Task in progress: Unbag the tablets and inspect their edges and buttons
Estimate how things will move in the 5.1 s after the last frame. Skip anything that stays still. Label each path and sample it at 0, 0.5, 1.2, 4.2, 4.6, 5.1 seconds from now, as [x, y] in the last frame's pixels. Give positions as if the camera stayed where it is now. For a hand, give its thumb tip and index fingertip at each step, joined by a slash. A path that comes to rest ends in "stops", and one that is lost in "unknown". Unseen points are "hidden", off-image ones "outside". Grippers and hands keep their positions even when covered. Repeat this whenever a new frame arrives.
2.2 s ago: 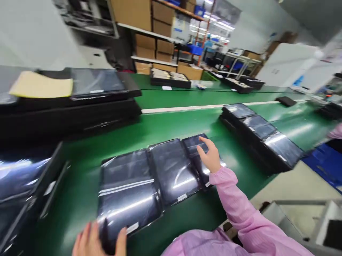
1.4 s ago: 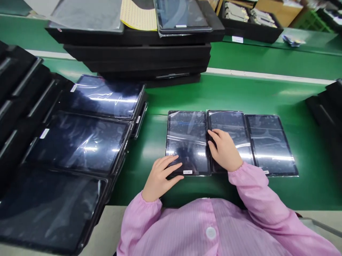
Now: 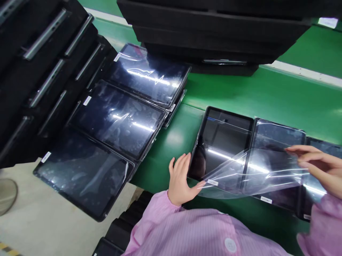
black tablet in clear film: [223, 149] [219, 149] [210, 148] [220, 152] stops
left hand: [204, 179]/[190, 153] [188, 168]/[184, 151] [188, 165]/[184, 150] [243, 168]/[246, 142] [229, 157]/[238, 148] [226, 166]/[246, 148]

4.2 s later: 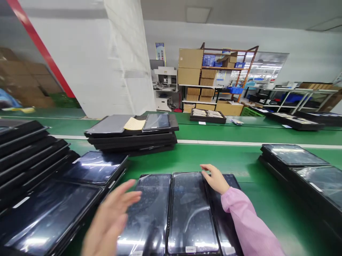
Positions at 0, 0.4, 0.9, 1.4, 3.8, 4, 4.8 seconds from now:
black tablet in clear film: [227, 213] [227, 213] [227, 213] [227, 213] [227, 213] [227, 213] [241, 206]
left hand: [134, 210]/[139, 191] [163, 219]/[170, 204] [168, 236]/[168, 201] [168, 224]/[168, 198] [212, 232]/[207, 203] [212, 229]/[209, 205] [131, 232]/[122, 233]
right hand: [198, 167]/[198, 166] [195, 175]/[196, 173] [214, 186]/[220, 189] [176, 170]/[173, 167] [228, 193]/[239, 174] [278, 198]/[293, 186] [262, 213]/[269, 215]

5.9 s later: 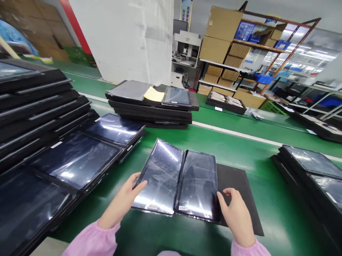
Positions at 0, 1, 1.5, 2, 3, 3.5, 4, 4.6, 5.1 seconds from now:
black tablet in clear film: [159, 176] [212, 181] [203, 182] [204, 183] [219, 167] [227, 167] [226, 167] [232, 173] [239, 176]
black tablet in clear film: hidden hidden hidden hidden [211, 147] [226, 165] [225, 173] [228, 179] [230, 184]
black tablet in clear film: [198, 184] hidden hidden hidden [213, 151] [224, 166] [223, 171] [227, 177] [230, 181]
left hand: [148, 179]/[145, 175] [189, 182]/[193, 174] unknown
right hand: [218, 193]/[222, 194] [216, 178]/[214, 171] [214, 181]/[215, 183] [211, 173]/[211, 172] [215, 166]/[220, 165] [210, 178]/[222, 158] [209, 198]/[219, 159] [208, 208]/[222, 164] [222, 221]/[221, 169]

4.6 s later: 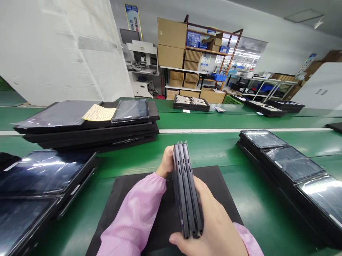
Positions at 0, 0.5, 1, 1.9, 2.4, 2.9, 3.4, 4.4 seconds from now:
black tablet in clear film: [180, 191] [180, 196] [186, 199] [186, 202] [189, 199] [183, 197] [182, 195] [182, 195]
black tablet in clear film: [193, 188] [194, 194] [198, 196] [200, 199] [203, 195] [197, 195] [196, 194] [194, 192]
black tablet in clear film: [187, 190] [187, 196] [192, 198] [193, 201] [197, 198] [190, 196] [189, 195] [188, 193]
left hand: [172, 147]/[176, 157] [173, 149]/[178, 159] [178, 150]/[179, 161] [180, 151]/[183, 162] [179, 152]/[184, 160] [177, 149]/[181, 160] [176, 149]/[178, 159] [174, 150]/[179, 159]
right hand: [175, 233]/[184, 174] [184, 250]/[182, 181] [200, 221]/[189, 186] [205, 235]/[189, 189] [210, 229]/[192, 185] [194, 225]/[189, 182] [189, 231]/[185, 179] [205, 223]/[187, 179]

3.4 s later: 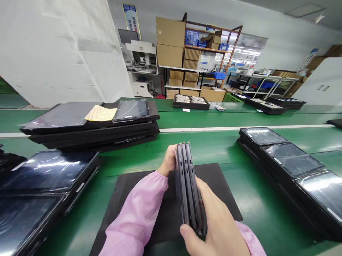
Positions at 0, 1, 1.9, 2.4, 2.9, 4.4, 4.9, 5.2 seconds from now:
black tablet in clear film: [182, 191] [181, 190] [189, 206] [189, 208] [189, 208] [194, 194] [184, 193] [187, 194]
black tablet in clear film: [195, 189] [194, 187] [202, 205] [202, 205] [202, 207] [209, 191] [198, 194] [201, 192]
black tablet in clear film: [189, 190] [188, 189] [196, 206] [196, 206] [196, 207] [204, 193] [191, 195] [195, 193]
left hand: [175, 146]/[178, 156] [174, 147]/[179, 157] [188, 154]/[188, 165] [190, 156]/[189, 166] [191, 159]/[189, 168] unknown
right hand: [189, 223]/[184, 174] [204, 215]/[187, 175] [201, 203]/[195, 174] [198, 209]/[194, 174] [195, 213]/[196, 175] [193, 185]/[192, 155] [183, 214]/[190, 166] [184, 206]/[187, 164]

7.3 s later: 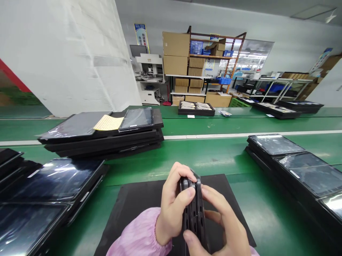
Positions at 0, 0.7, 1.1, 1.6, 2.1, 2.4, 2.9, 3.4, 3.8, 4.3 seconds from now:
black tablet in clear film: [186, 215] [189, 219] [189, 225] [191, 228] [197, 220] [193, 218] [188, 214] [188, 220] [185, 215] [186, 225]
black tablet in clear film: [200, 213] [202, 216] [203, 221] [207, 226] [211, 220] [207, 219] [202, 214] [203, 220] [199, 215] [234, 218]
black tablet in clear film: [193, 214] [195, 218] [196, 223] [199, 227] [204, 220] [200, 218] [196, 214] [196, 220] [192, 215] [194, 225]
left hand: [192, 186]/[194, 186] [193, 184]/[196, 185] [197, 193]/[198, 191] [198, 191]/[199, 192] [201, 176]/[200, 179] [198, 176]/[196, 178] [196, 178]/[192, 181] [198, 183]/[193, 187] [195, 177]/[191, 181] [192, 189]/[193, 188]
right hand: [189, 222]/[199, 192] [199, 210]/[201, 193] [201, 217]/[202, 203] [200, 203]/[198, 182] [202, 193]/[201, 175] [205, 180]/[198, 173] [200, 194]/[196, 175] [194, 217]/[195, 183] [190, 206]/[192, 177] [258, 204]/[258, 193]

